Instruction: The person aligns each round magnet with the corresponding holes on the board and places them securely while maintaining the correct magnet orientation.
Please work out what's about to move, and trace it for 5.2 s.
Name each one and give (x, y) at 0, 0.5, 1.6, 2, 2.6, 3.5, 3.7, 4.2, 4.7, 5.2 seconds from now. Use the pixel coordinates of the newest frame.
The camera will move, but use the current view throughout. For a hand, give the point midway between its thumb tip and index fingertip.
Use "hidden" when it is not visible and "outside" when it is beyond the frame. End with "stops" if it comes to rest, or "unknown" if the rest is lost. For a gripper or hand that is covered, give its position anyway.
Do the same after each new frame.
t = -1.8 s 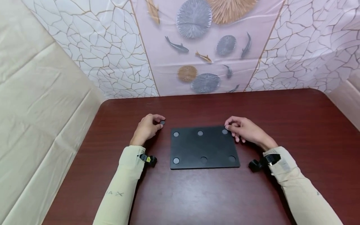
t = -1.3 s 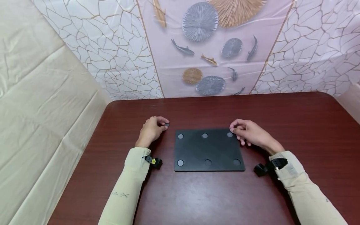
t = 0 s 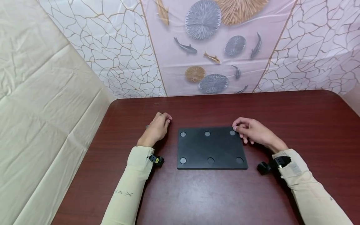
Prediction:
small round gray magnet: hidden (175, 119) (185, 127) (189, 130) (194, 131) (199, 135) (200, 137) (201, 141) (204, 147) (208, 155)
left hand: (175, 121) (180, 121) (190, 130) (194, 131) (199, 132) (203, 136) (204, 139) (204, 143) (208, 147) (212, 154)

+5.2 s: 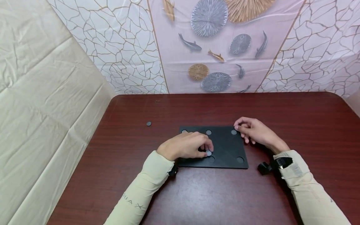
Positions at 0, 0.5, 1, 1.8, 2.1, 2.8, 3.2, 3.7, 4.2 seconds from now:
left hand: (213, 153) (214, 158) (214, 159) (212, 154) (204, 146) (187, 129) (178, 126) (163, 124) (154, 124)

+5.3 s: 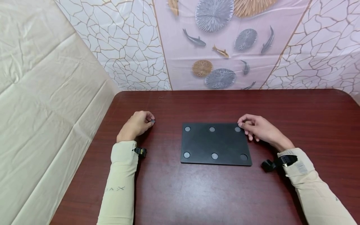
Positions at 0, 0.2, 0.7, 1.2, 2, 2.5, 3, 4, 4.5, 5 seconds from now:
small round gray magnet: (152, 121) (152, 121) (153, 121) (159, 117) (169, 116) (177, 119) (184, 121) (195, 127) (203, 129) (211, 133)
left hand: (157, 121) (156, 122) (157, 123) (163, 119) (173, 119) (180, 122) (187, 124) (198, 129) (206, 130) (214, 134)

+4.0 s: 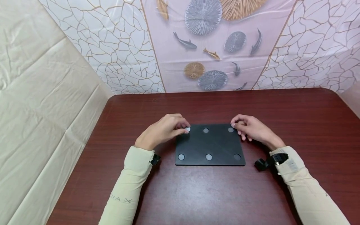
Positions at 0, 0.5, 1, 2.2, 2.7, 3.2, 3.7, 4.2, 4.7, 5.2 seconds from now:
small round gray magnet: (188, 129) (195, 130) (203, 134) (220, 142) (224, 145) (228, 149) (233, 155) (236, 157) stops
left hand: (192, 131) (200, 131) (208, 135) (225, 142) (229, 145) (233, 149) (237, 152) (235, 156) (235, 157) (239, 157)

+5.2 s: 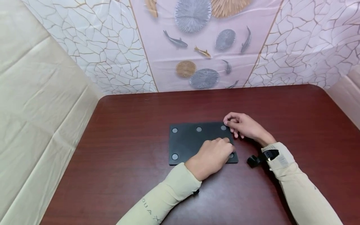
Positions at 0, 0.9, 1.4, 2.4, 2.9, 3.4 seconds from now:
small round gray magnet: (202, 156) (202, 156) (202, 156) (202, 156) (201, 150) (201, 144)
small round gray magnet: (231, 156) (231, 156) (231, 156) (231, 156) (228, 150) (227, 142)
black rectangular board with six holes: (202, 143) (202, 143) (202, 143) (202, 143) (201, 138) (201, 133)
left hand: (232, 155) (214, 137) (195, 122) (175, 126) (175, 122) (175, 118)
right hand: (227, 123) (227, 123) (227, 123) (227, 123) (226, 116) (229, 113)

